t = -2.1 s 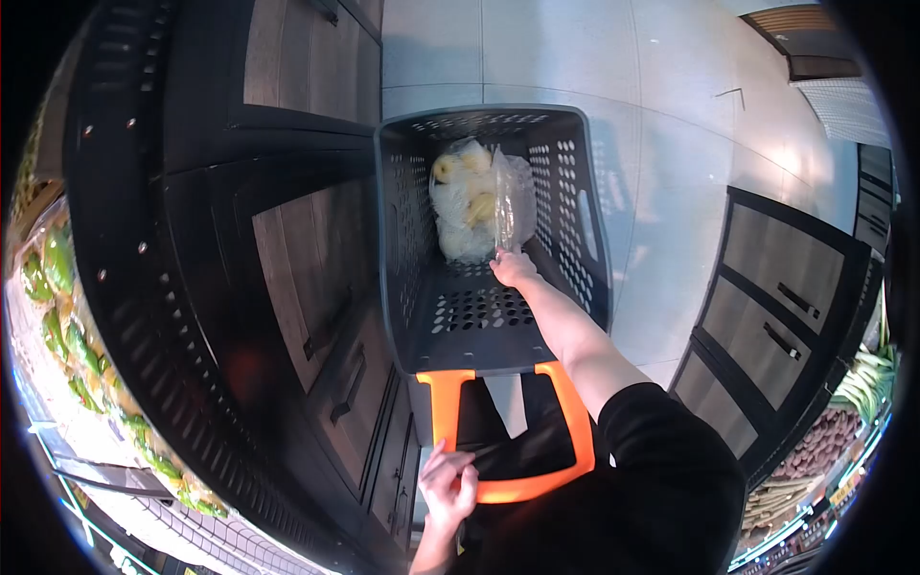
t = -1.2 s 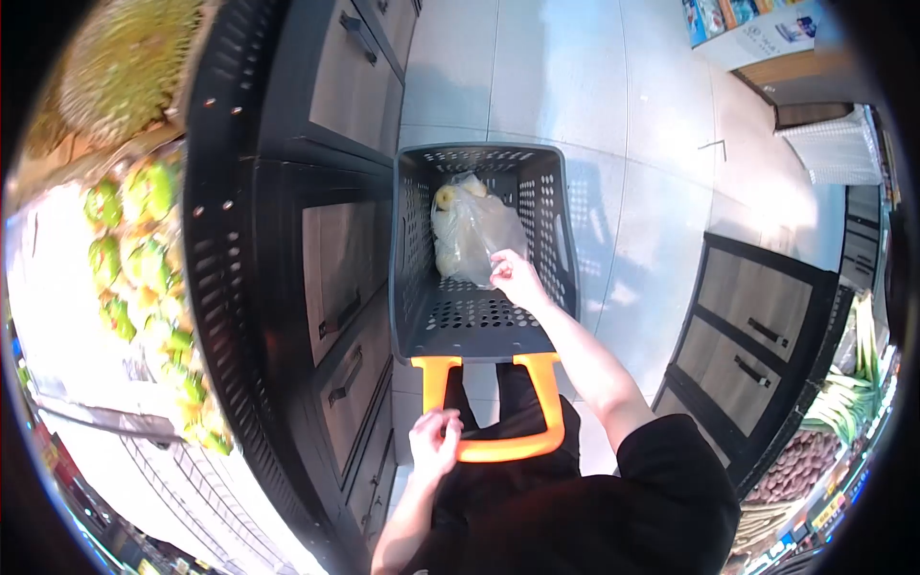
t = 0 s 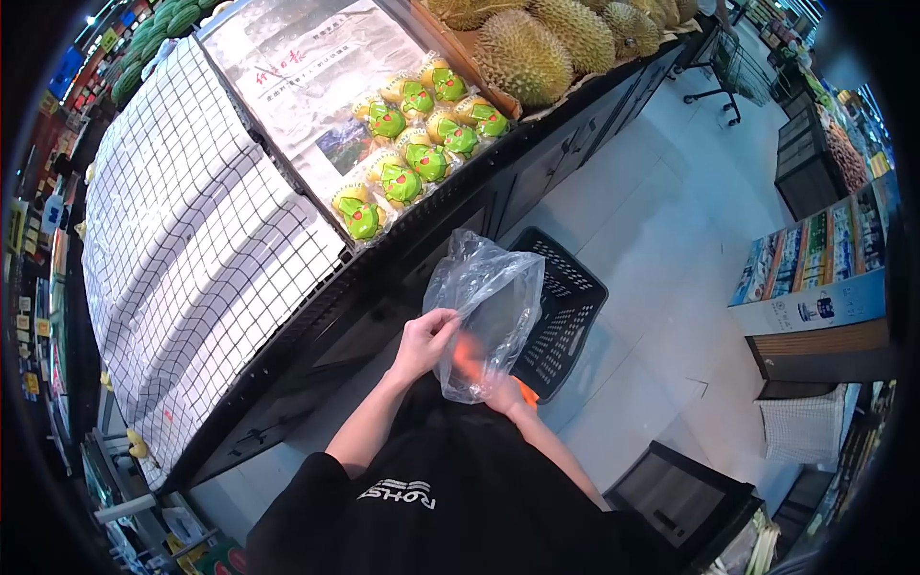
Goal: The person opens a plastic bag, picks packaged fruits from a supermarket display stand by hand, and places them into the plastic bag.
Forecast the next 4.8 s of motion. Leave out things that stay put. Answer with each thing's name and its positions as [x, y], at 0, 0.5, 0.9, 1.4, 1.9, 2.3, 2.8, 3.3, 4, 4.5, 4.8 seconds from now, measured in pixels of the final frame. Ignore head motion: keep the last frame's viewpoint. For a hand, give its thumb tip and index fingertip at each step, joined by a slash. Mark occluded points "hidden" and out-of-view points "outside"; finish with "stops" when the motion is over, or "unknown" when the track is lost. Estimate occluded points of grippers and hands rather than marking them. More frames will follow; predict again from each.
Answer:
clear plastic bag: [483, 313] [452, 349] [459, 363] [398, 367] [344, 317] [409, 349] [418, 322] [355, 349] [157, 313] [227, 254] [248, 246]
left hand: [456, 321]/[456, 317] [449, 354]/[451, 349] [440, 370]/[443, 364] [377, 356]/[380, 344] [261, 334]/[253, 318] [372, 370]/[375, 365] [394, 400]/[395, 393] [313, 376]/[316, 363] [120, 337]/[130, 331] [203, 291]/[209, 289] [226, 270]/[233, 268]
right hand: [475, 375]/[475, 371] [488, 357]/[492, 343] [492, 345]/[494, 325] [451, 338]/[453, 332] [455, 286]/[451, 273] [467, 363]/[471, 367] [465, 388]/[469, 383] [407, 317]/[403, 325] [180, 256]/[178, 223] [338, 209]/[352, 177] [337, 215]/[358, 173]

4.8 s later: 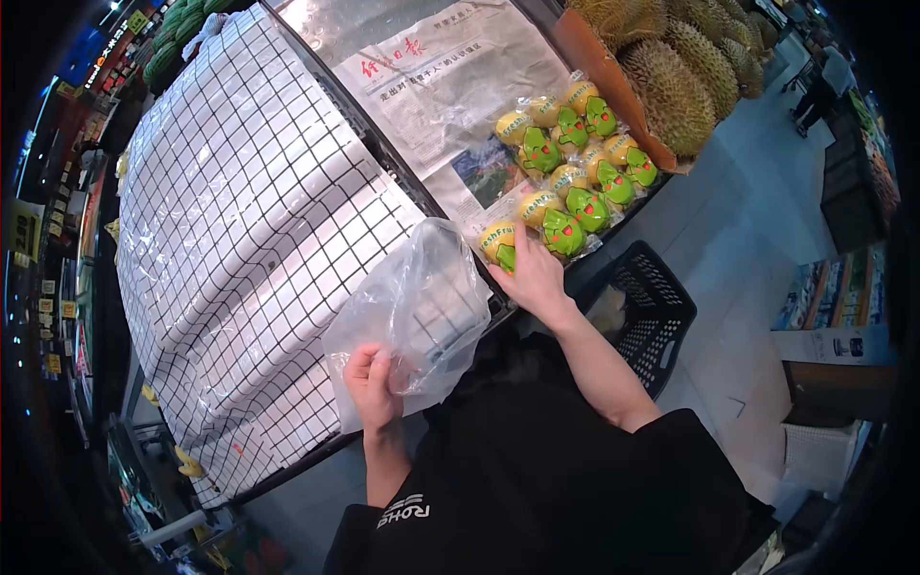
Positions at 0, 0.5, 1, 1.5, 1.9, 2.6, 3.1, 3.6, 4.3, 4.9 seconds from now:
clear plastic bag: [410, 319] [404, 285] [384, 277] [361, 297] [364, 325] [366, 361] [366, 378] [375, 386] [405, 361] [425, 342]
yellow fruit pack with green cartoon: [505, 247] [501, 235] [462, 243] [440, 305] [393, 309] [423, 309] [402, 351] [363, 354] [354, 346] [354, 346]
left hand: [381, 353]/[388, 348] [376, 302]/[387, 308] [405, 300]/[397, 296] [488, 300]/[483, 295] [521, 408]/[522, 403] [472, 477]/[473, 474] [458, 482]/[459, 479] [441, 491]/[439, 489] [402, 451]/[404, 448] [389, 353]/[392, 362]
right hand: [497, 266]/[524, 219] [509, 216]/[508, 206] [476, 206]/[431, 225] [446, 286]/[429, 299] [416, 317]/[399, 286] [410, 305]/[414, 290] [387, 363]/[387, 315] [350, 373]/[358, 321] [372, 366]/[355, 329] [557, 243]/[561, 236]

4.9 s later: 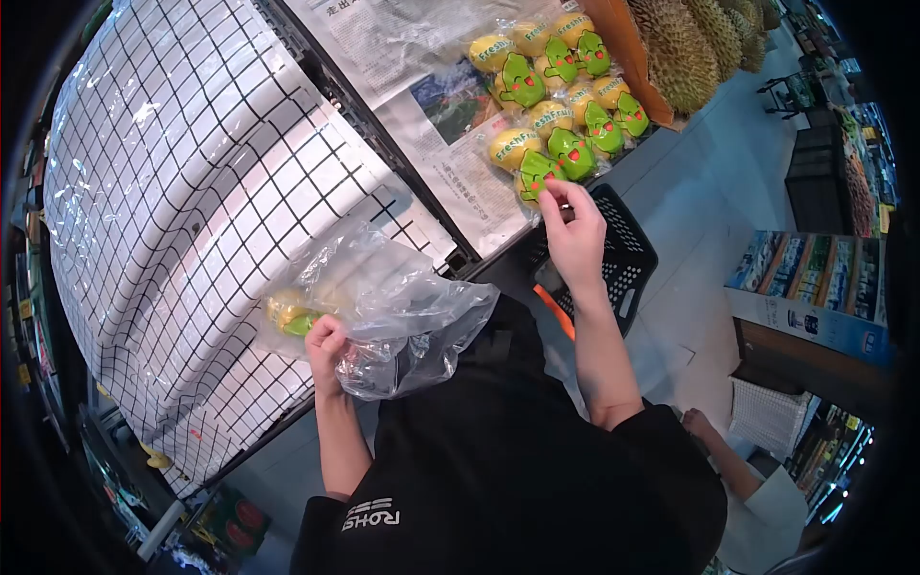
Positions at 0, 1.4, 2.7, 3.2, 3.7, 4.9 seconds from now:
clear plastic bag: [381, 313] [380, 312] [352, 328] [331, 333] [331, 333] [321, 344]
yellow fruit pack with green cartoon: [528, 165] [504, 183] [465, 291] [426, 326] [420, 320] [450, 383]
left hand: [339, 330]/[343, 338] [329, 330]/[337, 341] [382, 369]/[368, 346] [415, 389]/[415, 347] [408, 384]/[408, 339] [392, 402]/[395, 367]
right hand: [543, 195]/[547, 187] [489, 175]/[516, 163] [475, 282]/[448, 253] [421, 318]/[410, 280] [421, 316]/[413, 275] [431, 383]/[412, 346]

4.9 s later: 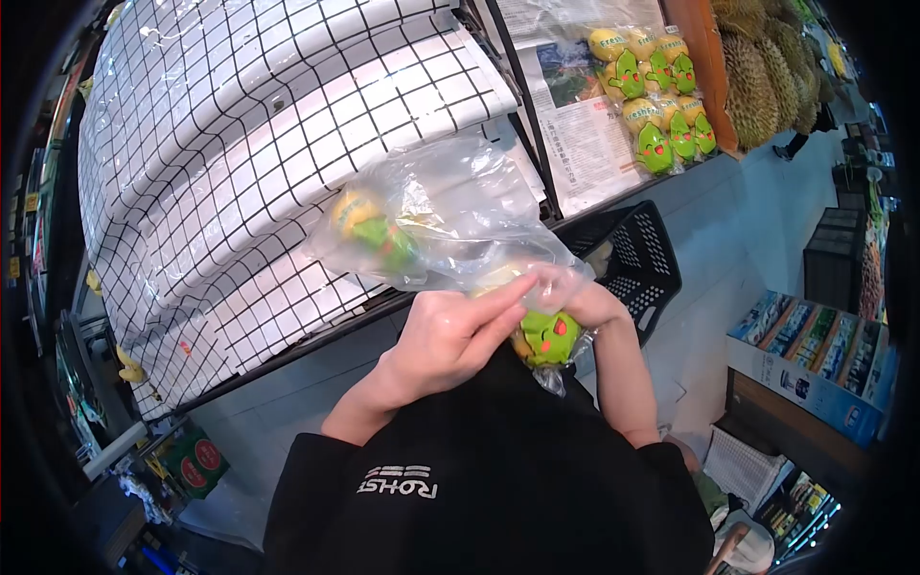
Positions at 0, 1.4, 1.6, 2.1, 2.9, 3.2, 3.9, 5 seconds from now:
clear plastic bag: [438, 227] [430, 259] [430, 268] [431, 269] [419, 264] [428, 271] [430, 259] [418, 272]
yellow fruit pack with green cartoon: [372, 230] [372, 230] [372, 230] [357, 263] [357, 264] [355, 257] [336, 245] [358, 257]
yellow fruit pack with green cartoon: [532, 319] [403, 215] [412, 222] [401, 233] [385, 212] [400, 216] [398, 223] [395, 225]
left hand: [504, 307]/[521, 267] [482, 400]/[520, 361] [426, 372]/[453, 331] [348, 235]/[329, 206] [331, 215]/[327, 197] [336, 226]/[326, 206] [421, 244]/[416, 213] [501, 189]/[488, 153]
right hand: [524, 309]/[500, 274] [398, 213]/[395, 177] [404, 221]/[394, 189] [392, 218]/[395, 191] [384, 209]/[399, 176] [414, 225]/[428, 192] [417, 249]/[421, 213] [611, 173]/[606, 164]

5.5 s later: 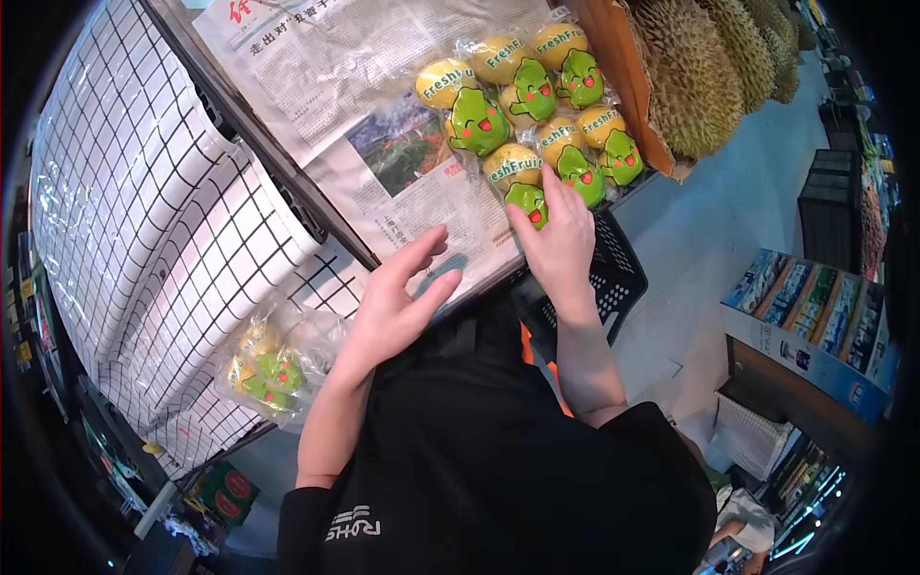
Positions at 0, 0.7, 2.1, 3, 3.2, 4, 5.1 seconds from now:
clear plastic bag: [280, 367] [280, 367] [280, 367] [280, 367] [280, 367] [302, 373] [276, 418]
yellow fruit pack with green cartoon: [520, 187] [508, 193] [304, 374] [320, 439] [357, 432] [416, 415] [306, 370]
left hand: [455, 279]/[439, 230] [495, 182]/[504, 178] [244, 388]/[238, 338] [264, 427]/[263, 401] [291, 447]/[280, 401] [354, 446]/[338, 433] [329, 505]/[327, 506]
right hand: [516, 208]/[552, 166] [505, 210]/[534, 159] [301, 423]/[293, 341] [315, 465]/[307, 413] [349, 458]/[349, 405] [427, 420]/[411, 385] [294, 379]/[282, 352]

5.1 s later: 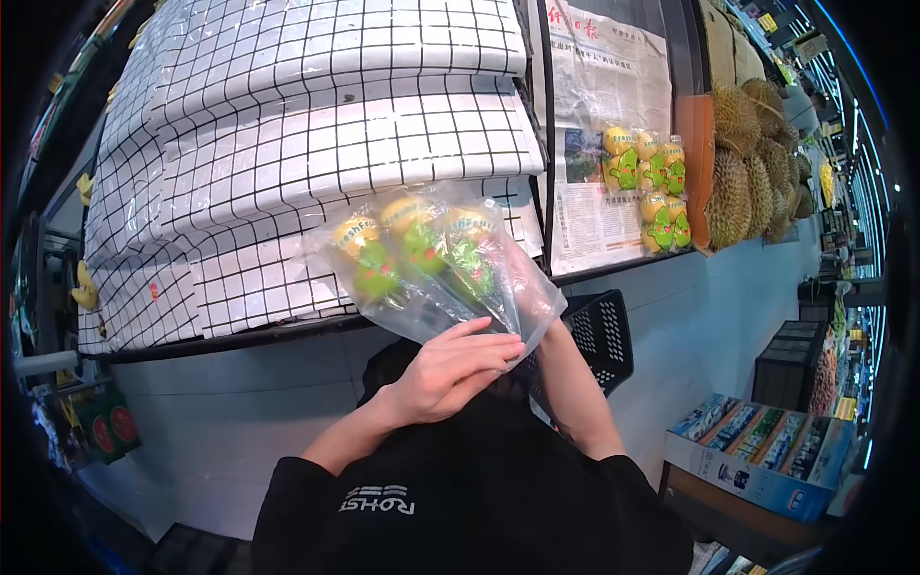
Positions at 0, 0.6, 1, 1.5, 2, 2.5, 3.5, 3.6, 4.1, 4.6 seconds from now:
clear plastic bag: [438, 270] [420, 264] [410, 266] [406, 266] [401, 265] [408, 263] [398, 259] stops
yellow fruit pack with green cartoon: [469, 254] [451, 258] [448, 249] [442, 237] [440, 230] [436, 222] stops
yellow fruit pack with green cartoon: [621, 158] [621, 158] [621, 158] [621, 158] [621, 158] [621, 158] [624, 157] [618, 156] [584, 174] [579, 178]
left hand: [496, 373]/[507, 365] [527, 347]/[524, 280] [519, 327]/[525, 293] [551, 334]/[561, 324] [539, 339]/[552, 326] [538, 338]/[551, 330] [558, 245]/[563, 235] [566, 235]/[570, 223] [609, 186]/[587, 162] [611, 167]/[590, 149]
right hand: [483, 243]/[472, 221] [474, 254]/[451, 249] [470, 240]/[448, 232] [447, 218]/[434, 207] [451, 224]/[468, 200] [426, 260]/[435, 218] [644, 178]/[652, 172] [636, 167]/[651, 161] [602, 173]/[623, 161] [611, 168]/[607, 157]

